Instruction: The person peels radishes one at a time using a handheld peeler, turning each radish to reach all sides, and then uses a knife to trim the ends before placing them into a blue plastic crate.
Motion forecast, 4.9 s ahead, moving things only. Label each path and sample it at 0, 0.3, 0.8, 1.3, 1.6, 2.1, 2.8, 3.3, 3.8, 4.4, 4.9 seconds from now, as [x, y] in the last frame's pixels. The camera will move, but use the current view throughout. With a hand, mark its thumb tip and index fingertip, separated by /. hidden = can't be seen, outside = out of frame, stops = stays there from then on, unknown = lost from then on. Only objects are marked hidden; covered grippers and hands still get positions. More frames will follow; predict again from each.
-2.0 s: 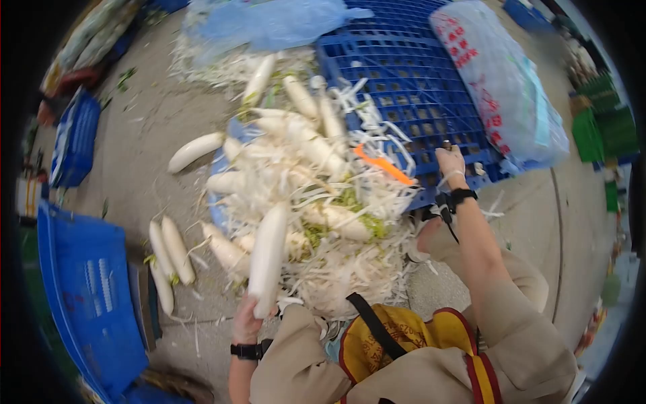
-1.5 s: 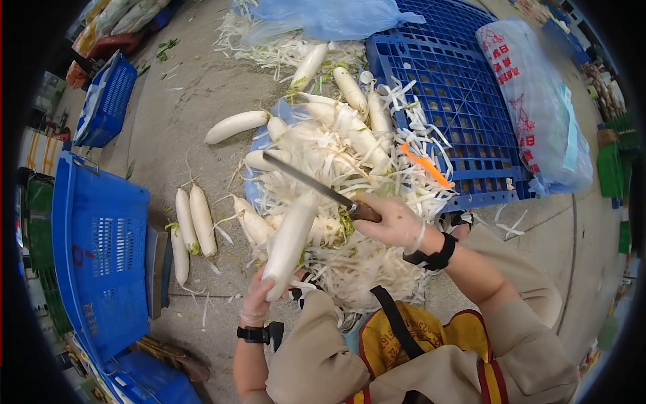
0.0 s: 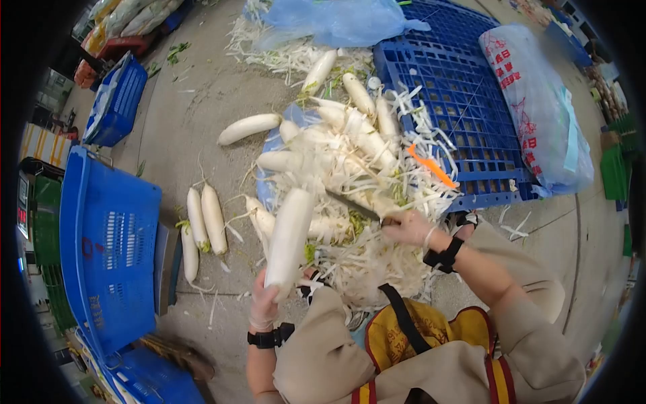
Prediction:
peeled white radish: [288, 242] [109, 237] hidden hidden hidden hidden hidden hidden hidden hidden hidden
white radish with green top: [262, 219] [262, 219] [262, 219] [282, 233] [276, 258] [305, 236] [314, 227] [314, 229] stops
wooden-handled knife: [363, 210] [445, 130] [486, 157] [486, 165] stops
orange peeler: [432, 168] [432, 168] [432, 168] [432, 168] [427, 163] [367, 174] [327, 224] [323, 231] [339, 191] [308, 249] [313, 239]
left hand: [280, 287]/[283, 266] [110, 278]/[121, 256] [224, 265]/[223, 259] [260, 217]/[265, 204] [261, 271]/[254, 260] [289, 264]/[290, 253] [307, 266]/[311, 259] [307, 268]/[308, 257] [305, 265]/[304, 251] [304, 271]/[305, 265] [298, 275]/[296, 267]
right hand: [387, 229]/[385, 223] [447, 149]/[445, 149] [481, 173]/[489, 161] [406, 189]/[402, 181] [434, 172]/[437, 164] [382, 189]/[381, 177] [340, 231]/[340, 229] [342, 239]/[342, 232] [345, 209]/[351, 202] [328, 246]/[334, 241] [333, 247]/[340, 243]

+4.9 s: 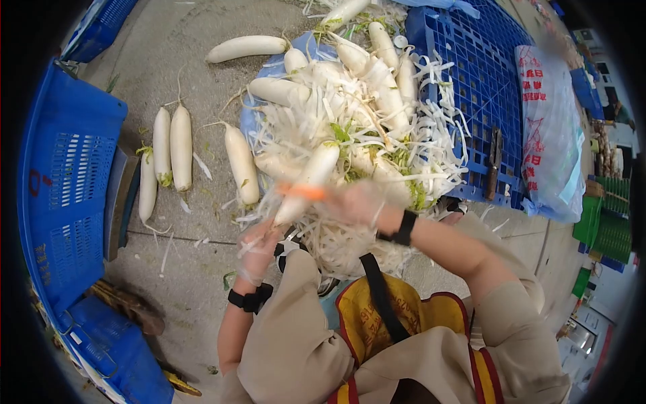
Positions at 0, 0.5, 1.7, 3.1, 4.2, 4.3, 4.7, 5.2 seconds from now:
white radish with green top: [308, 183] [303, 187] [312, 187] [304, 177] [271, 175] [271, 174] [268, 175] [267, 178]
orange peeler: [305, 192] [335, 155] [350, 146] [350, 148] [292, 140] [265, 200] [259, 214] [290, 132]
left hand: [277, 232]/[277, 222] [274, 228]/[273, 217] [277, 235]/[278, 232] [268, 208]/[292, 218] [266, 229]/[274, 222] [262, 227]/[270, 221] [261, 230]/[267, 221] [260, 231]/[265, 224]
right hand: [330, 207]/[336, 203] [346, 172]/[349, 172] [353, 159]/[358, 161] [362, 158]/[365, 158] [309, 155]/[311, 153] [293, 197]/[292, 191] [290, 201]/[289, 196] [298, 162]/[303, 161]

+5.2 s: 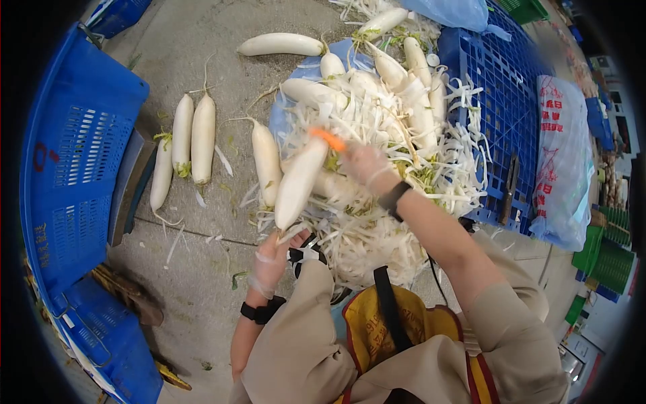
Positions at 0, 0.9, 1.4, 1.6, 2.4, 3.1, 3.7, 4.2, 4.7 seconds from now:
white radish with green top: [300, 184] [281, 190] [284, 186] [284, 184] [289, 176] [286, 191] [298, 192] [301, 190] [306, 189]
orange peeler: [329, 139] [289, 150] [327, 171] [340, 178] [340, 178] [290, 208] [324, 158] [324, 161] [296, 214]
left hand: [287, 237]/[292, 230] [289, 246]/[285, 246] [288, 215]/[304, 221] [299, 213]/[304, 214] [290, 220]/[281, 207] [281, 241]/[280, 234] [290, 234]/[288, 222] [289, 232]/[282, 214] [289, 236]/[282, 213]
right hand: [331, 170]/[335, 169] [313, 162]/[311, 154] [345, 183]/[345, 181] [357, 191]/[356, 186] [358, 195]/[354, 189] [314, 221]/[315, 212] [335, 176]/[336, 171] [338, 175]/[341, 173] [328, 205]/[330, 199]

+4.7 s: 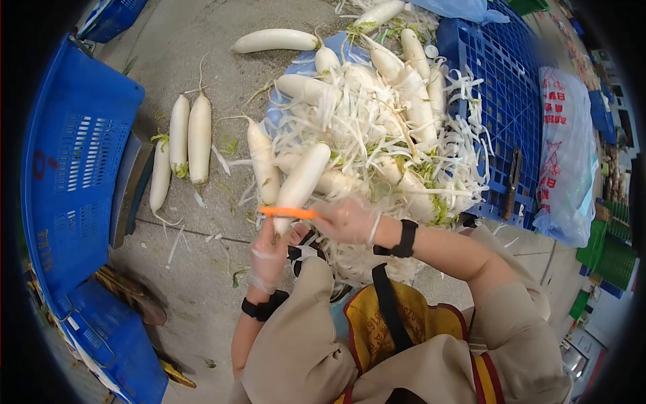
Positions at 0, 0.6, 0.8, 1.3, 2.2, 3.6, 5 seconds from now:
white radish with green top: [301, 187] [310, 190] [306, 188] [310, 187] [315, 188] [306, 148] [246, 154]
wooden-handled knife: [514, 183] [514, 183] [514, 183] [514, 183] [514, 183] [514, 183] [376, 183]
orange peeler: [291, 212] [345, 145] [315, 187] [308, 207] [328, 159] [391, 170] [408, 192]
left hand: [285, 234]/[277, 212] [284, 238]/[282, 212] [282, 237]/[280, 217] [285, 237]/[281, 221] [299, 237]/[294, 228] [307, 169]/[290, 141] [218, 158]/[236, 129]
right hand: [323, 202]/[325, 197] [355, 157]/[362, 157] [336, 202]/[339, 193] [337, 201]/[340, 195] [343, 177]/[349, 169] [402, 189]/[405, 188] [381, 223]/[381, 213]

